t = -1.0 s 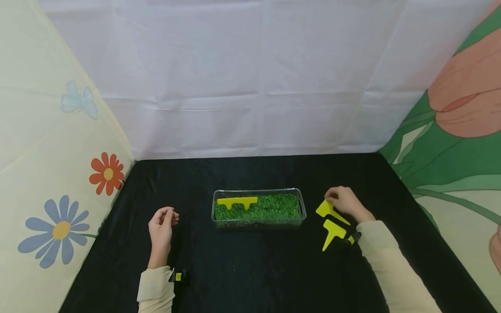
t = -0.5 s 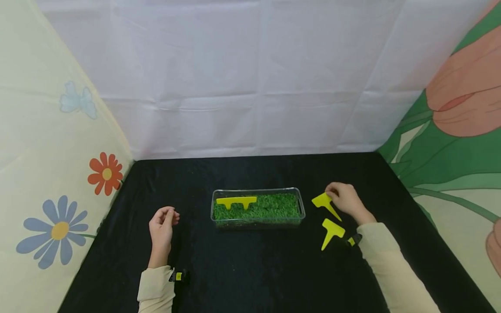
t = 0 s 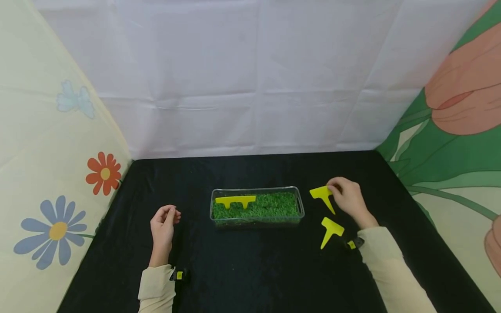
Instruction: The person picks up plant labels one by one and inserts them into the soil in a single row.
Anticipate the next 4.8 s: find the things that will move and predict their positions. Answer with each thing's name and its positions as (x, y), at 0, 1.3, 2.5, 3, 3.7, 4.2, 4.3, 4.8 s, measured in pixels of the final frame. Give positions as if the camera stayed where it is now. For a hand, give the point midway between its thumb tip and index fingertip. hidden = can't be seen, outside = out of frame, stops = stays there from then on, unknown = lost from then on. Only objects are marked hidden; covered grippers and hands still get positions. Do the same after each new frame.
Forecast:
yellow T-shaped plant label: (323, 194) (321, 187) (311, 187) (308, 187) (306, 190) (304, 191) stops
left hand: (185, 208) (252, 185) (302, 183) (307, 185) (307, 187) (306, 188) (303, 188) (275, 186)
right hand: (340, 186) (342, 180) (332, 181) (330, 181) (319, 188) (316, 189) stops

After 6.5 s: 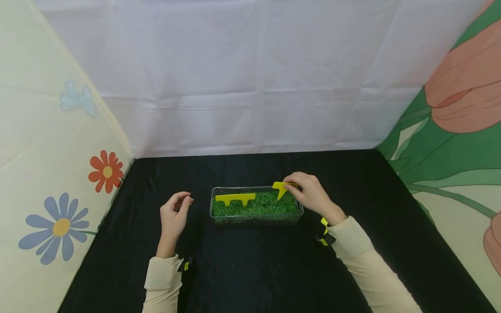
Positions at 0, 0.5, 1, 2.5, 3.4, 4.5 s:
yellow T-shaped plant label: (282, 188) (270, 192) (266, 195) stops
right hand: (294, 186) (282, 191) (277, 194) (274, 197) (281, 195) (319, 202)

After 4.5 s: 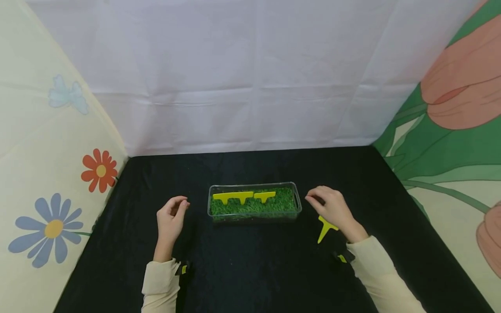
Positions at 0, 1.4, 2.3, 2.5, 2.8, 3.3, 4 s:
right hand: (317, 199) (346, 219) (347, 223) (347, 224) (347, 225) (348, 225) (349, 218)

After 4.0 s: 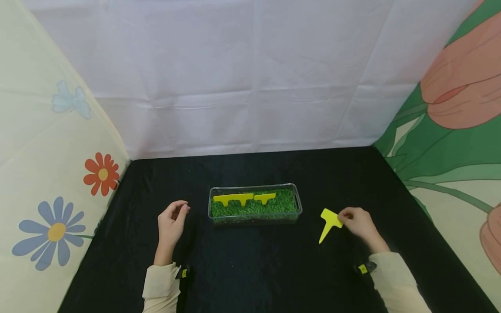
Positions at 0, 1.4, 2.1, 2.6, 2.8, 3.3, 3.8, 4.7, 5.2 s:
yellow T-shaped plant label: (330, 220) (327, 201) (321, 192) (312, 189) (306, 188) (293, 187) (285, 189) (281, 195) (279, 197)
right hand: (350, 218) (347, 199) (343, 191) (334, 188) (327, 187) (312, 185) (302, 187) (297, 192) (296, 195)

